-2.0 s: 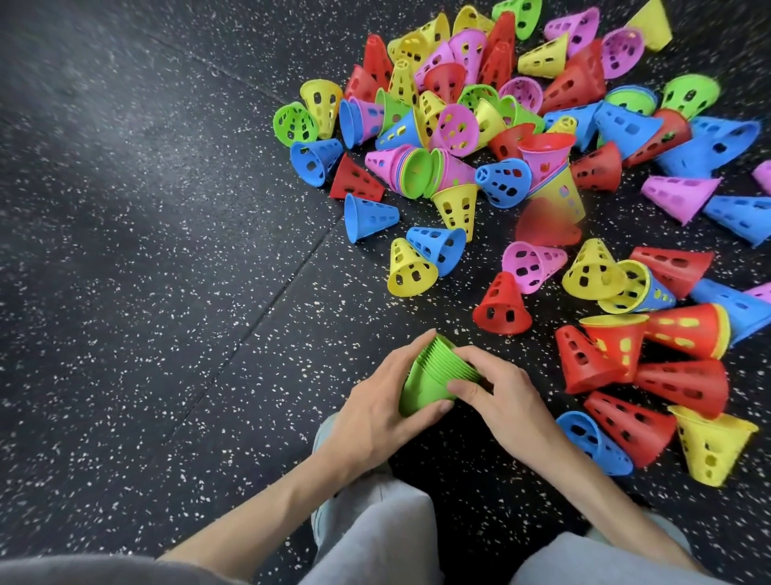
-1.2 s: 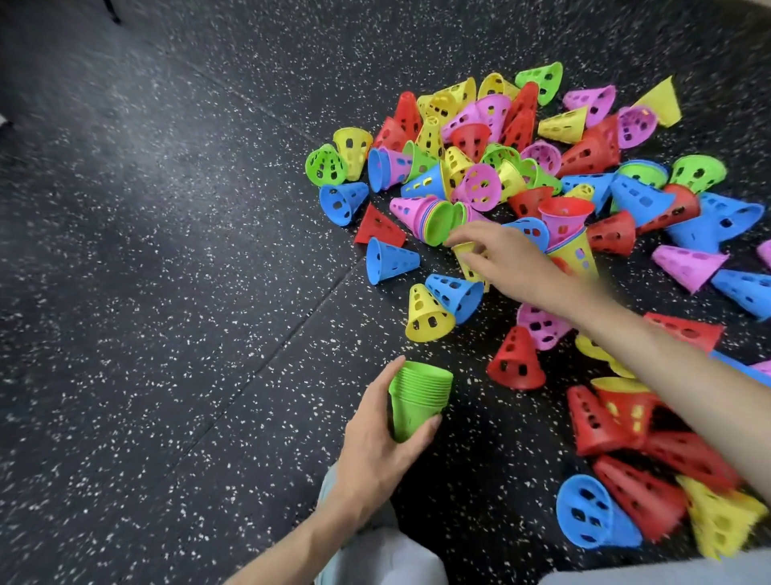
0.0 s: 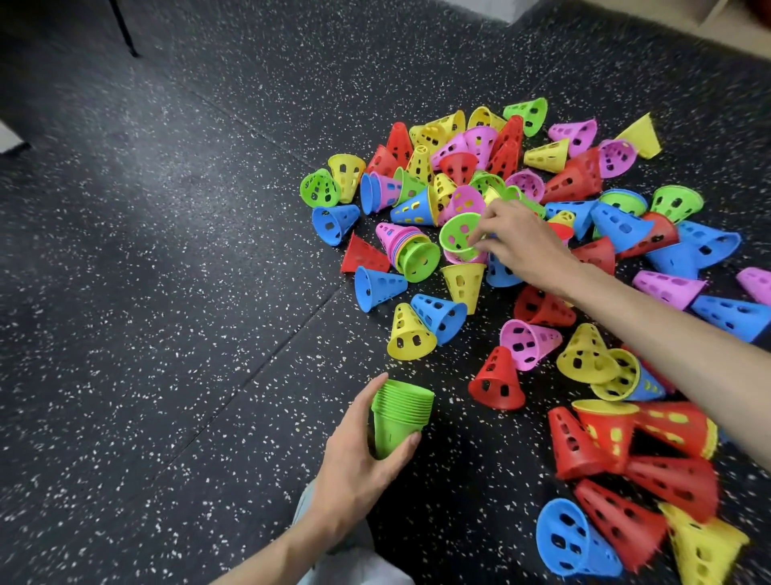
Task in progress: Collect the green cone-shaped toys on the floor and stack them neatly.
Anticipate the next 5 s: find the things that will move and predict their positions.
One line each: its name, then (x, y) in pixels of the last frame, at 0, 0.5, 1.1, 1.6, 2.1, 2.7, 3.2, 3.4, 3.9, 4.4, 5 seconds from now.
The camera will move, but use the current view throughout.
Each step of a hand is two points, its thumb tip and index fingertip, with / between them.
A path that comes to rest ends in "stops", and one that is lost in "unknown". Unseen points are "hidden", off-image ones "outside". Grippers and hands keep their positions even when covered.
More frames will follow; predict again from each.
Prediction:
stack of green cones: (400, 416) (402, 418) (404, 418) (404, 419) (466, 400) (480, 409) (482, 401) (496, 392) (538, 373) (528, 372) (479, 354)
green perforated cone: (461, 234) (452, 320) (411, 390) hidden hidden hidden hidden hidden hidden hidden hidden
green perforated cone: (419, 261) (419, 261) (419, 261) (419, 261) (419, 261) (421, 254) (422, 266) (450, 280) (476, 351) (461, 363) hidden
left hand: (420, 440)/(386, 376) (422, 443)/(390, 376) (424, 443)/(386, 370) (414, 447)/(390, 377) (409, 304)/(414, 290) (409, 252)/(409, 234) (409, 245)/(409, 243) (432, 264)/(425, 261) (471, 352)/(459, 346) (458, 385)/(456, 335) (462, 380)/(456, 330)
right hand: (474, 249)/(474, 246) (471, 299)/(466, 293) (420, 388)/(412, 386) (402, 433)/(410, 389) (465, 416)/(486, 393) (478, 427)/(500, 402) (480, 418)/(503, 395) (492, 412)/(518, 389) (537, 387)/(572, 368) (518, 385)/(558, 366) (481, 380)/(515, 349)

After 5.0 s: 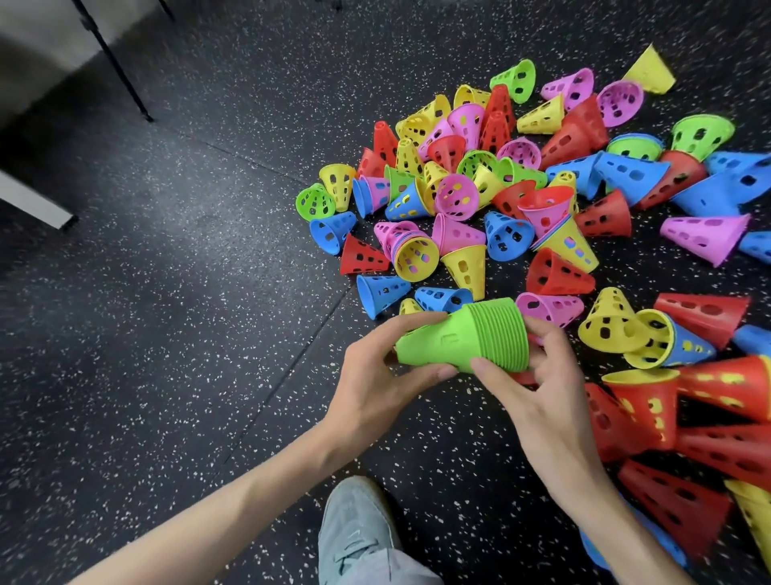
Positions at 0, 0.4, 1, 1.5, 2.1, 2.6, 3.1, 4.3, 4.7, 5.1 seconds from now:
stack of green cones: (467, 338) (506, 276) (480, 266) (481, 272) (533, 333) (497, 383) (449, 415) (405, 403) stops
green perforated cone: (314, 203) (314, 203) (318, 196) (279, 173) (424, 401) (421, 416) hidden hidden hidden hidden
left hand: (454, 367)/(442, 316) (352, 215)/(357, 211) (338, 193)/(317, 187) (273, 182)/(264, 174) (434, 373)/(443, 376) (426, 448)/(414, 379) (438, 452)/(427, 392) (429, 433)/(388, 361) stops
right hand: (474, 365)/(502, 326) (511, 300)/(544, 258) (462, 308)/(501, 245) (477, 297)/(506, 251) (541, 354)/(579, 316) (498, 407)/(521, 373) (459, 431)/(465, 397) (494, 267)/(473, 261) (527, 179)/(496, 179) (548, 173)/(505, 170)

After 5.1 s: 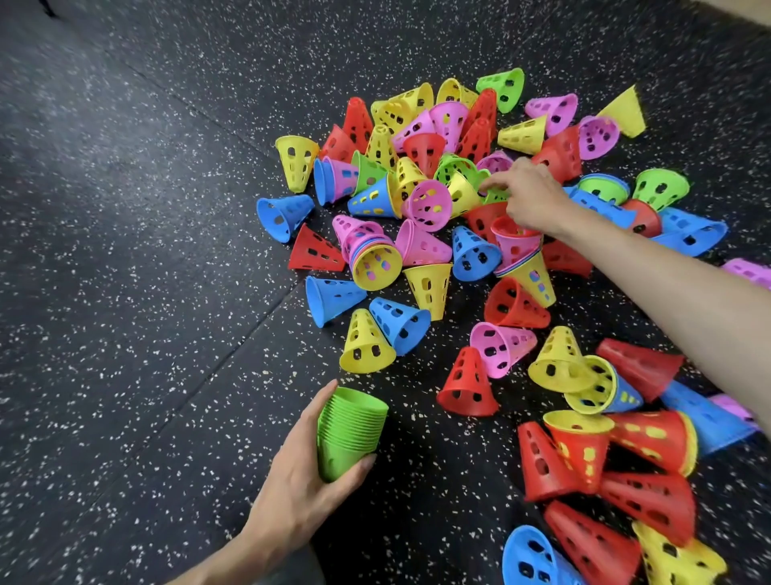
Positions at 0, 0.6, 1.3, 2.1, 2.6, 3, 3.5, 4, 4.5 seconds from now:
stack of green cones: (349, 432) (351, 433) (353, 434) (354, 439) (444, 314) (575, 252) (567, 270) (578, 268) (599, 252)
green perforated cone: (494, 189) (494, 181) (461, 217) (362, 406) hidden hidden hidden hidden hidden
green perforated cone: (455, 170) (455, 170) (455, 170) (455, 170) (455, 170) (455, 170) (459, 175) (463, 180) (491, 173)
yellow perforated cone: (464, 194) (464, 194) (464, 194) (464, 194) (464, 194) (464, 194) (464, 194) (455, 205) (444, 238)
left hand: (372, 468)/(333, 382) (374, 467)/(336, 384) (376, 468)/(338, 383) (379, 470)/(335, 378) (459, 362)/(432, 254) (464, 158)/(461, 153) (478, 149)/(471, 162) (482, 186)/(466, 143) (525, 149)/(472, 97)
right hand: (524, 198)/(482, 184) (512, 202)/(504, 194) (480, 219)/(483, 210) (369, 431)/(368, 415) (439, 349)/(463, 296) (568, 280)/(598, 258) (546, 312)/(592, 266) (561, 304)/(602, 267) (596, 282)/(623, 259)

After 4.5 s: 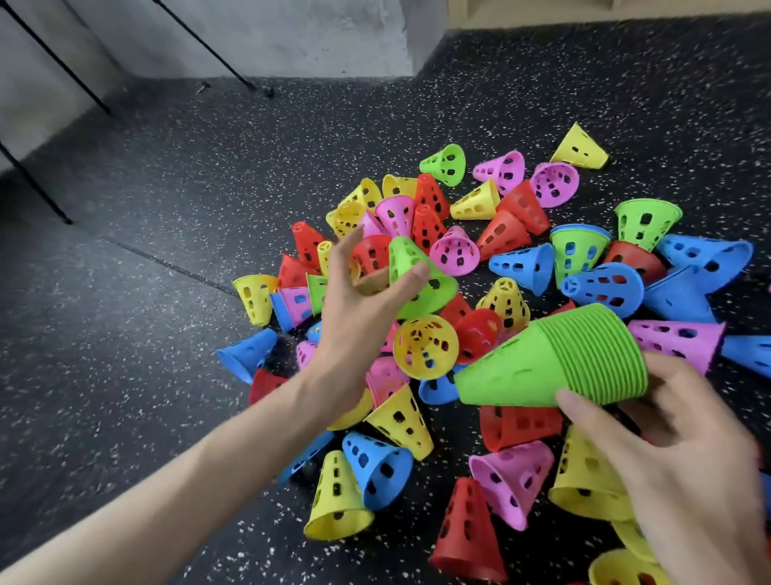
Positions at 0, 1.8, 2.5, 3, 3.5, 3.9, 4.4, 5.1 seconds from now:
stack of green cones: (557, 361) (476, 473) (514, 513) (554, 554) hidden outside outside outside
green perforated cone: (318, 291) (330, 292) (345, 375) (365, 486) outside outside hidden hidden
left hand: (430, 260)/(368, 217) (329, 313)/(321, 293) unknown
right hand: (560, 412)/(596, 359) (463, 535)/(519, 468) unknown

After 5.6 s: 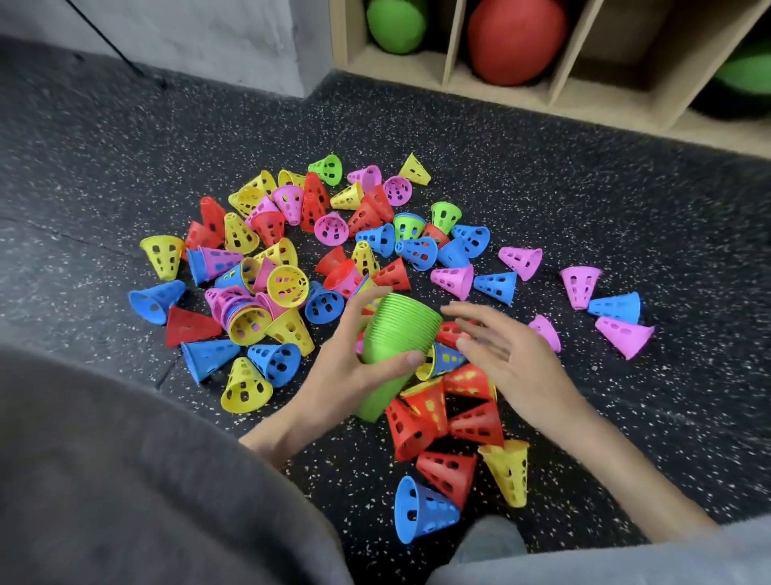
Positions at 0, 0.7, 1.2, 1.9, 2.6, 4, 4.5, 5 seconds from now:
stack of green cones: (394, 350) (389, 251) (388, 251) (399, 254) (389, 255) (366, 264) (365, 265) (358, 277)
green perforated cone: (445, 216) (445, 216) (443, 215) (407, 221) hidden hidden hidden hidden
green perforated cone: (407, 227) (407, 227) (407, 227) (407, 227) (407, 227) (407, 219) (404, 215) (378, 242)
left hand: (427, 360)/(395, 292) (407, 255)/(382, 215) (407, 247)/(376, 221) (417, 262)/(388, 227) (408, 264)/(380, 228) (385, 268)/(353, 235) (384, 273)/(353, 235) (381, 288)/(353, 240)
right hand: (458, 344)/(441, 310) (449, 219)/(438, 215) (451, 210)/(443, 191) (419, 213)/(412, 201) (411, 223)/(400, 221) (420, 229)/(403, 198) (411, 232)/(404, 196) (390, 264)/(362, 219)

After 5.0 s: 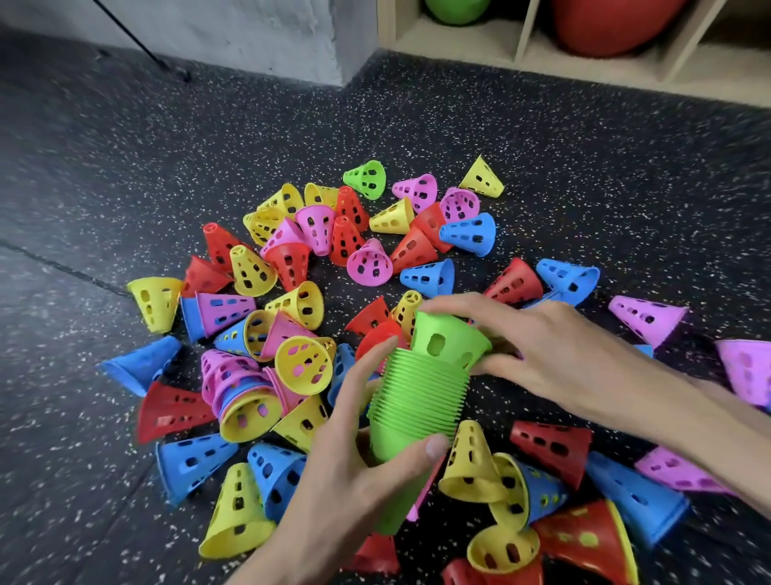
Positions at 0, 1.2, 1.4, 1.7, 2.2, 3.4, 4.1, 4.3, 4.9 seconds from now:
stack of green cones: (413, 422) (494, 254) (510, 227) (511, 236) (521, 244) outside outside outside outside
left hand: (457, 458)/(404, 339) (408, 230)/(410, 217) (386, 191)/(379, 178) (382, 187)/(371, 169) (382, 191)/(364, 152) outside outside outside outside
right hand: (464, 367)/(422, 301) (482, 289)/(516, 214) (495, 253)/(540, 190) (498, 265)/(538, 204) (508, 273)/(552, 211) outside outside outside outside

